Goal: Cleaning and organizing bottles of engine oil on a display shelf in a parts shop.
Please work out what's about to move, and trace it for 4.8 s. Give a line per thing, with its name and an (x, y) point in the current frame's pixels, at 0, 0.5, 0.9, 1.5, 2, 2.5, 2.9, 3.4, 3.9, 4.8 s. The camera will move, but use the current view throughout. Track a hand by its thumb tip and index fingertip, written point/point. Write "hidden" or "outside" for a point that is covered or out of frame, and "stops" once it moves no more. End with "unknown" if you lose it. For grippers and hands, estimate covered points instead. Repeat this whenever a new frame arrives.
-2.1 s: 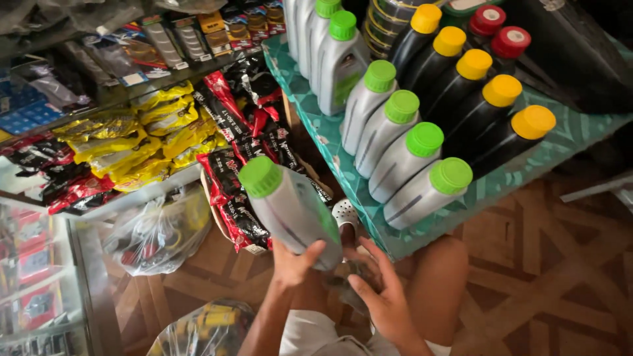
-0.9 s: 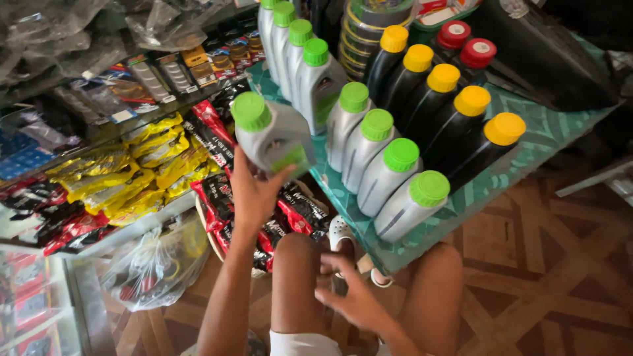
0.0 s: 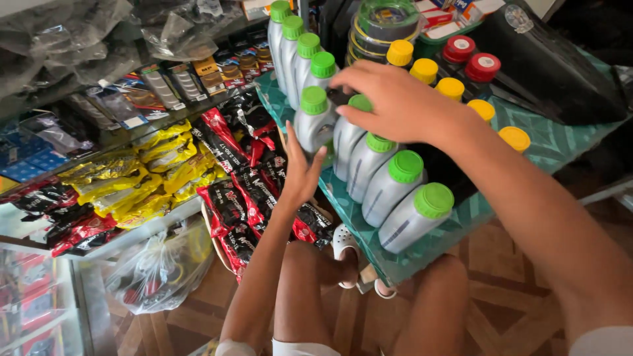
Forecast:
grey oil bottle with green cap: (315, 124) (319, 117) (326, 108) (324, 122) stops
grey oil bottle with green cap: (318, 77) (318, 77) (318, 77) (302, 91) (274, 115) (148, 335) (289, 338) (322, 346) (327, 307) (339, 294)
small dark grey cloth: (341, 97) (346, 91) (354, 88) hidden hidden hidden hidden (350, 266) (346, 251) (331, 287)
left hand: (326, 151)/(287, 122) (314, 130)/(293, 118) (324, 126)/(306, 117) (313, 124)/(299, 117) (316, 144)/(292, 120) (287, 240)/(273, 192) (298, 320)/(296, 268) (318, 308)/(310, 253) (305, 288)/(314, 265) (301, 290)/(325, 276)
right hand: (342, 113)/(331, 87) (332, 103)/(319, 83) (338, 100)/(333, 76) (319, 76)/(326, 46) (294, 89)/(309, 68) (240, 180)/(257, 145) (299, 327)/(303, 284) (311, 329)/(333, 269) (302, 316)/(324, 256) (299, 350)/(321, 288)

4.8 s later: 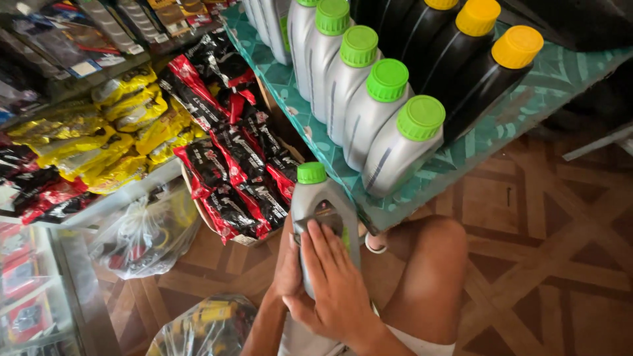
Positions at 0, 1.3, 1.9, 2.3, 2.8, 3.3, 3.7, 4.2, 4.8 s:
grey oil bottle with green cap: (324, 227) (307, 229) (311, 243) (319, 245) (323, 239) (310, 238) (324, 248) (313, 254) (335, 246)
small dark grey cloth: (318, 225) (330, 273) hidden hidden hidden hidden (348, 185) hidden hidden
left hand: (291, 235)/(316, 220) (265, 248)/(303, 233) (302, 274)/(298, 215) (298, 263)/(307, 230) (337, 260)/(302, 207) (301, 277)/(306, 242) (293, 272)/(319, 219) (277, 277)/(303, 223) (297, 285)/(320, 241)
right hand: (288, 289)/(308, 227) (295, 338)/(309, 279) (312, 277)/(340, 217) (325, 313)/(356, 257) (333, 317)/(362, 277) (309, 333)/(317, 272) (318, 262)/(340, 194) (312, 326)/(342, 261) (350, 304)/(362, 240)

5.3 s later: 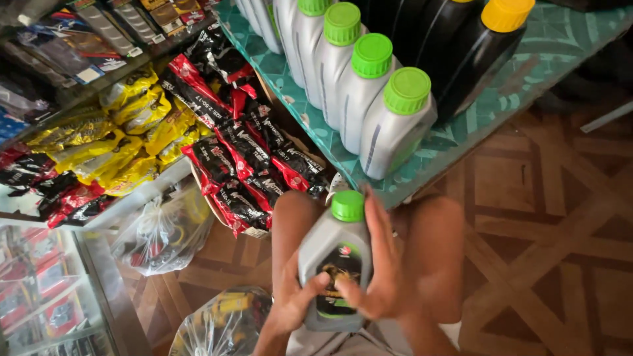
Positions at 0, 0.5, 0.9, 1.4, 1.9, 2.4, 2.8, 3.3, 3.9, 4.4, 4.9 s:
grey oil bottle with green cap: (336, 265) (311, 247) (334, 258) (326, 244) (338, 251) (315, 250) (314, 256) (332, 273) (295, 269) (321, 262) (230, 218)
small dark grey cloth: hidden hidden hidden hidden hidden (344, 239) (329, 246) hidden hidden hidden (350, 268)
left hand: (324, 276)/(323, 245) (286, 255)/(297, 235) (330, 271)/(334, 245) (301, 248)/(302, 202) (308, 259)/(310, 214) (305, 280)/(308, 219) (289, 280)/(305, 224) (294, 289)/(335, 250) (305, 305)/(302, 222) (350, 292)/(325, 256) (264, 242)/(214, 205)
right hand: (336, 283)/(376, 202) (351, 313)/(363, 285) (326, 274)/(361, 212) (331, 302)/(354, 231) (343, 315)/(358, 268) (332, 322)/(343, 246) (303, 344)/(312, 257) (336, 284)/(346, 202) (352, 303)/(354, 268) (365, 262)/(352, 246) (358, 256)/(358, 248)

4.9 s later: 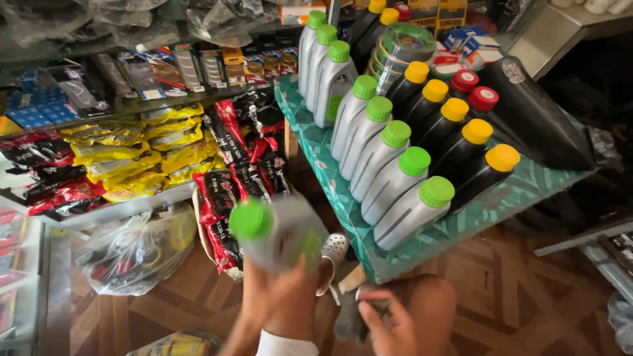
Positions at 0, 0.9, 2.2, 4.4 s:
grey oil bottle with green cap: (280, 235) (332, 109) (352, 98) (352, 98)
grey oil bottle with green cap: (335, 85) (335, 85) (363, 64) (309, 232)
small dark grey cloth: (354, 316) (367, 316) (356, 321) hidden
left hand: (303, 263)/(273, 221) (330, 135)/(322, 105) (356, 53)/(344, 34) (293, 234)/(282, 209)
right hand: (364, 307)/(365, 299) (366, 315)/(365, 308) (345, 327)/(340, 319) unknown

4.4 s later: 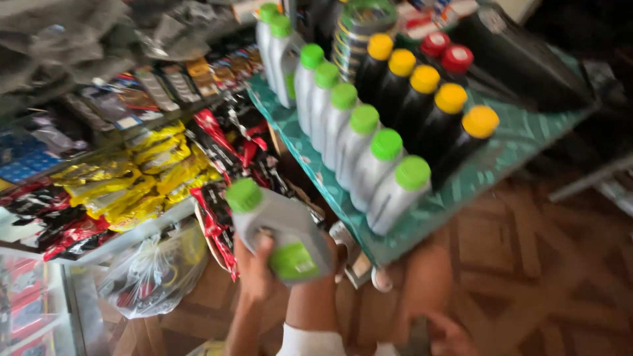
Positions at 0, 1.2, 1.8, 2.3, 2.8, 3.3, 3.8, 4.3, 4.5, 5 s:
grey oil bottle with green cap: (282, 235) (415, 333) (430, 345) outside (444, 327) (416, 317) (407, 313) (362, 308) (340, 303) (331, 287)
small dark grey cloth: hidden outside outside outside outside (440, 341) (429, 322) (374, 313) (358, 321) (319, 343)
left hand: (268, 240)/(259, 215) outside/(425, 305) outside/(434, 322) outside/(451, 341) (421, 346)/(425, 311) (391, 308)/(409, 299) (379, 315)/(396, 301) (332, 312)/(355, 297) (300, 301)/(329, 279) (303, 293)/(328, 275)

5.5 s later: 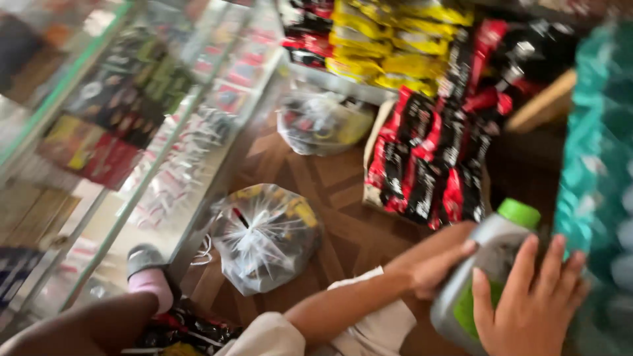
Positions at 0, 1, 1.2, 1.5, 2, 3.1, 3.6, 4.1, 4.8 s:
grey oil bottle with green cap: (487, 277) (484, 261) (491, 264) (491, 263) (492, 270) (511, 254) (488, 257) (487, 250) (484, 252)
small dark grey cloth: (489, 295) (495, 255) (477, 260) (487, 268) (498, 259) (497, 256) (490, 300) (506, 281) (508, 275)
left hand: (468, 240)/(488, 257) (469, 246)/(490, 258) (464, 244)/(489, 254) (465, 243)/(490, 265) (472, 247)/(497, 264) (481, 262)/(499, 286) (466, 246)/(487, 247) (469, 244)/(489, 248) (470, 246)/(490, 252)
right hand: (473, 269)/(529, 237) (456, 261)/(509, 230) (429, 277)/(471, 247) (443, 282)/(489, 255) (456, 280)/(497, 244) (467, 264)/(509, 241) (444, 314)/(475, 293) (459, 288)/(519, 267) (457, 284)/(516, 259)

